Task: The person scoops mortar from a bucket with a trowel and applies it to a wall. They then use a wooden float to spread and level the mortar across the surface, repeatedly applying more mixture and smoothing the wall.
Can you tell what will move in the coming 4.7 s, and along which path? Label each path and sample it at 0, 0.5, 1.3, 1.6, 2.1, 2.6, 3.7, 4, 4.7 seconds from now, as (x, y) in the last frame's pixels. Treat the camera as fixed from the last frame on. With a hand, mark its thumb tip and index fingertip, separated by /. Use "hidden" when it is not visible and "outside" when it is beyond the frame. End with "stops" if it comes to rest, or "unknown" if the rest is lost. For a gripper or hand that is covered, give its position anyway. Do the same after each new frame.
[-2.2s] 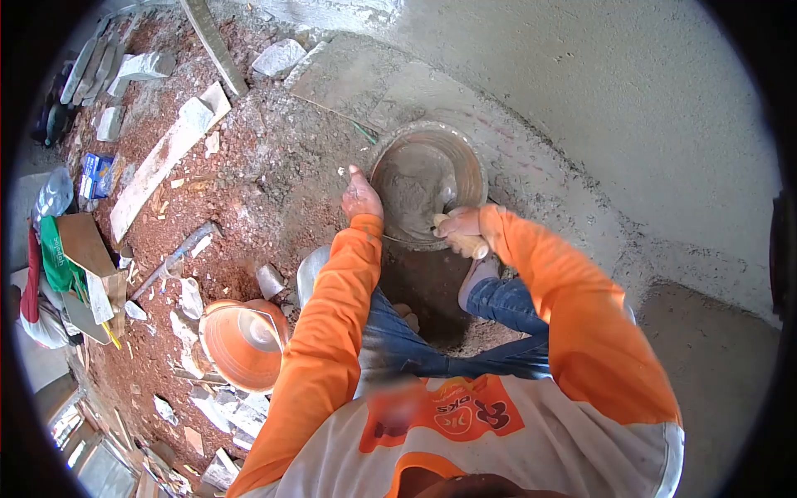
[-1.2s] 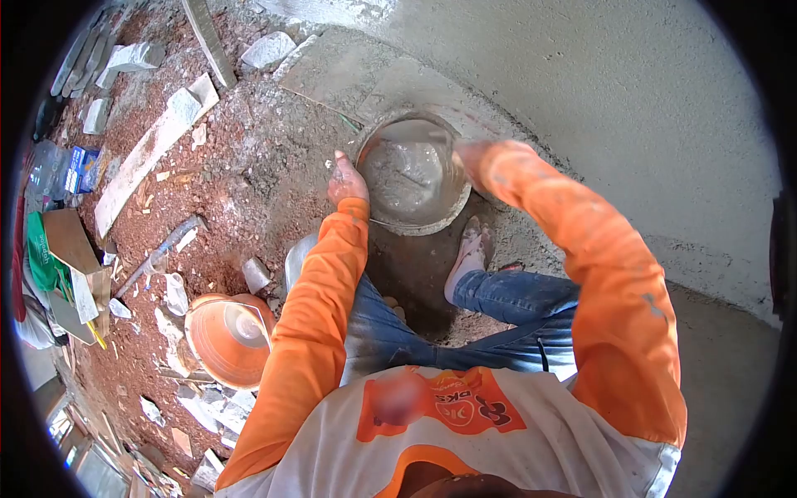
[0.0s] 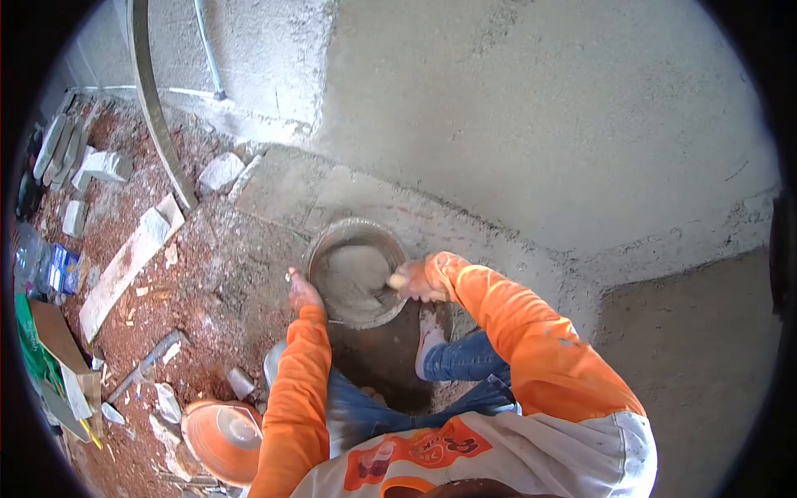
mortar-coated bucket: (359, 273) (359, 274) (361, 274) (362, 276) (362, 274) (365, 273) (379, 296) (372, 310) (386, 310)
metal trowel with wooden handle: (384, 288) (389, 258) (390, 266) (387, 286) (402, 261) (402, 271) (422, 246) (520, 78) (412, 299)
left hand: (290, 265)/(300, 276) (297, 266)/(303, 278) (300, 269)/(307, 278) (302, 270)/(312, 280) (303, 268)/(316, 277) (311, 265)/(320, 274) (341, 312)/(330, 313) (339, 339)/(328, 340) (349, 332)/(338, 330)
right hand: (401, 291)/(405, 293) (407, 282)/(410, 277) (400, 285)/(405, 285) (393, 314)/(395, 309) (413, 284)/(419, 275) (414, 286)/(422, 280) (515, 262)/(515, 241) (577, 120)/(573, 120) (454, 314)/(453, 301)

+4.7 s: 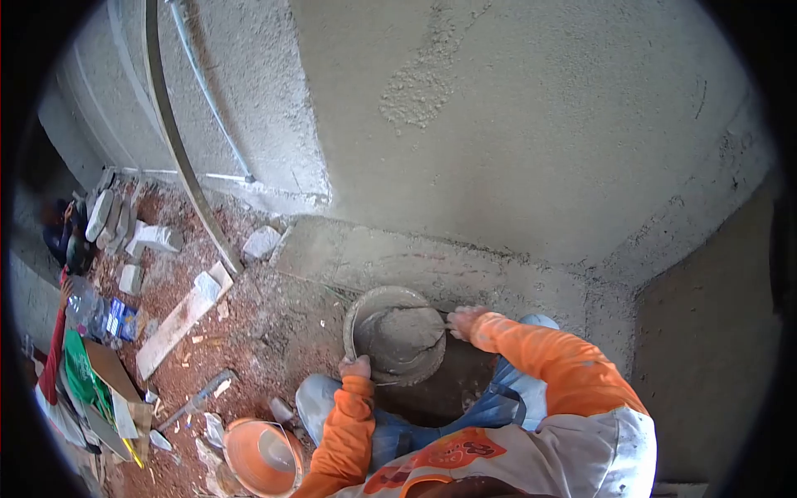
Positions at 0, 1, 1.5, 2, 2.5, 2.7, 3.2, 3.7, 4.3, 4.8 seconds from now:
mortar-coated bucket: (395, 336) (406, 334) (413, 317) (405, 313) stops
metal trowel with wooden handle: (426, 329) (523, 54) (463, 230) (425, 320) stops
long wooden float: hidden hidden (656, 480) (656, 480) (678, 416) (683, 222) (597, 2) (478, 122) (460, 49) (457, 145)
left hand: (363, 355)/(356, 356) (371, 349)/(368, 343) (375, 327)/(371, 331) (361, 311)/(354, 317) (343, 352)/(321, 342) (338, 378)/(312, 362) (390, 337)/(382, 327) (427, 340)/(420, 329) (416, 335)/(408, 324) (419, 350)/(413, 336)
right hand: (454, 333)/(454, 322) (547, 89)/(546, 88) (478, 345)/(487, 324) outside (653, 431)/(661, 442) (660, 273)/(678, 276) outside (480, 157)/(495, 145) outside (477, 177)/(492, 161)

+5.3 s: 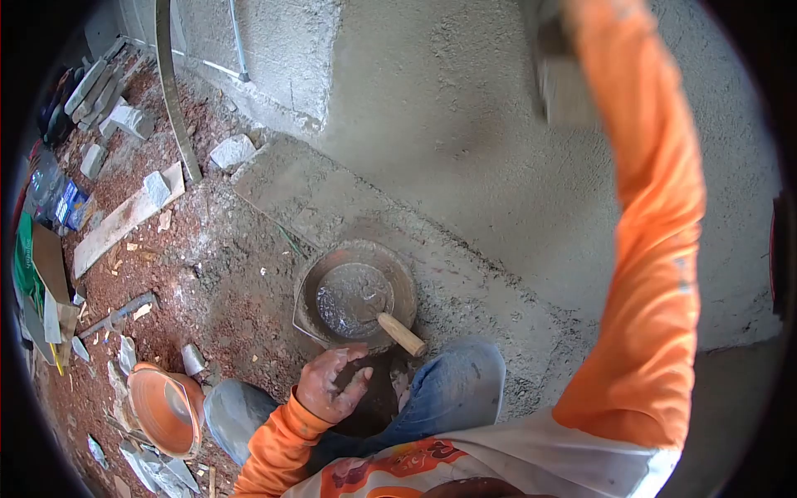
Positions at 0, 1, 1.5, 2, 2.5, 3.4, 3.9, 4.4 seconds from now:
long wooden float: (563, 44) (656, 47) (443, 96) outside outside (527, 13) (573, 31) (632, 40)
left hand: (365, 372)/(362, 354) (357, 356)/(354, 341) (360, 348)/(358, 334) (347, 345)/(346, 332) (344, 341)/(344, 329) unknown

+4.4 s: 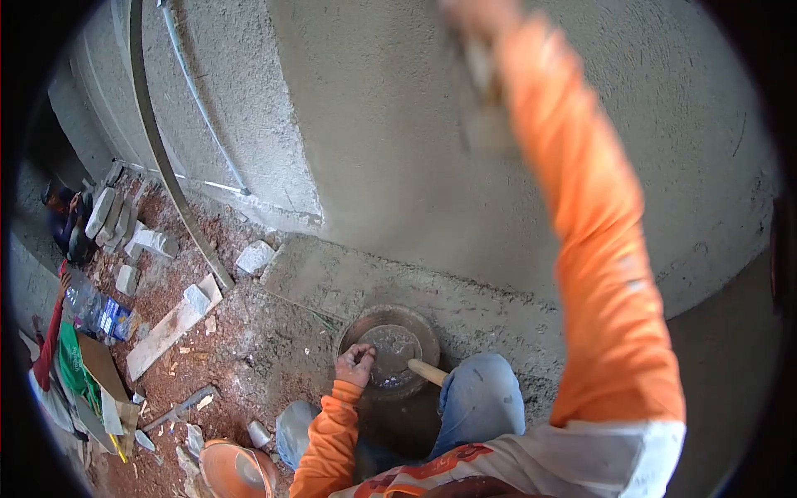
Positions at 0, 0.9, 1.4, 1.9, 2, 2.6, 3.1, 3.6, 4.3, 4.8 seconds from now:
mortar-coated bucket: (389, 352) (389, 352) (387, 353) (411, 358) (420, 359) (571, 384) (593, 426) (594, 404) (564, 353) (547, 346)
metal trowel with wooden handle: (410, 364) (410, 364) (410, 364) (410, 364) (410, 364) (522, 421) (575, 458) (532, 430) (575, 407) (584, 298)
long wooden float: (483, 68) (567, 412) (562, 461) (545, 482) (541, 486) outside stops

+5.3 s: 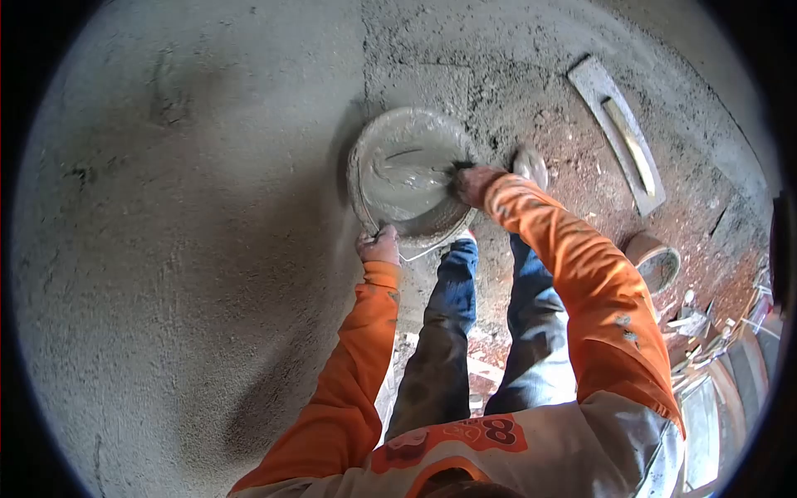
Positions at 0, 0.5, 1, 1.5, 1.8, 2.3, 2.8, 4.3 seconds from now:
mortar-coated bucket: (413, 178) (424, 166) (424, 183) (426, 163) (424, 159) (429, 165) (431, 164) (425, 185)
metal trowel with wooden handle: (436, 174) (456, 146) (543, 19) (463, 134) (447, 163) (524, 49) (366, 111) (337, 9)
left hand: (389, 226)/(381, 224) (393, 206)/(382, 205) (399, 226)/(390, 225) (397, 210)/(388, 208) (388, 202)/(375, 197) (399, 211)/(388, 204) (403, 214)/(401, 215) (403, 231)/(397, 226)
right hand: (461, 187)/(461, 182) (495, 171)/(487, 166) (494, 50)/(501, 55) (497, 158)/(503, 149) (479, 175)/(482, 178) (532, 99)/(532, 110) (380, 145)/(386, 126) (338, 76)/(354, 61)

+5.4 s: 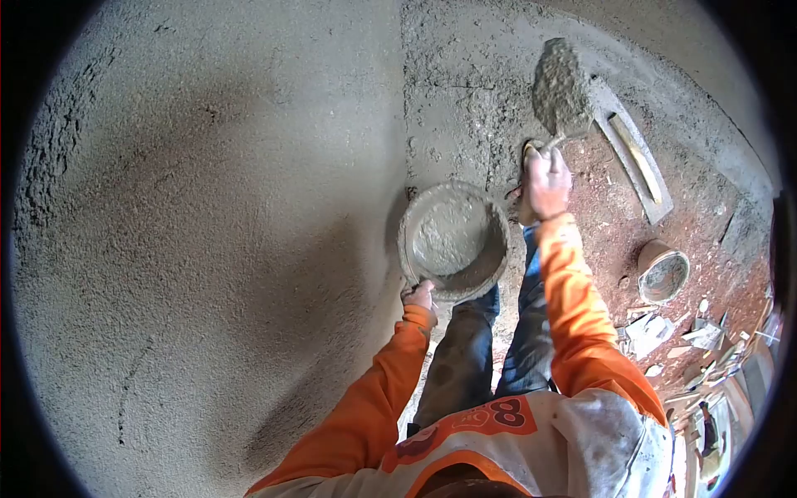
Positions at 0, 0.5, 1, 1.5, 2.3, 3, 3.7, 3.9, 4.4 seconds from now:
mortar-coated bucket: (453, 242) (451, 241) (434, 203) (447, 213) (456, 179) (453, 208) (455, 184) (446, 187) (450, 213)
metal trowel with wooden handle: (558, 115) (458, 246) (478, 224) (564, 56) (481, 177) (577, 36) (486, 144) (473, 204) (564, 33)
left hand: (429, 280)/(419, 281) (427, 287)/(421, 280) (404, 254)/(390, 247) (423, 260)/(414, 258) (419, 231)/(415, 230) (428, 252)/(419, 255) (421, 239)/(415, 232) (404, 245)/(399, 236) (423, 264)/(417, 267)
right hand: (529, 154)/(533, 156) (471, 293)/(485, 285) (508, 243)/(516, 249) (523, 89)/(528, 96) (504, 187)/(512, 186) (546, 65)/(545, 73) (520, 175)/(521, 163) (510, 224)/(520, 222) (538, 84)/(540, 90)

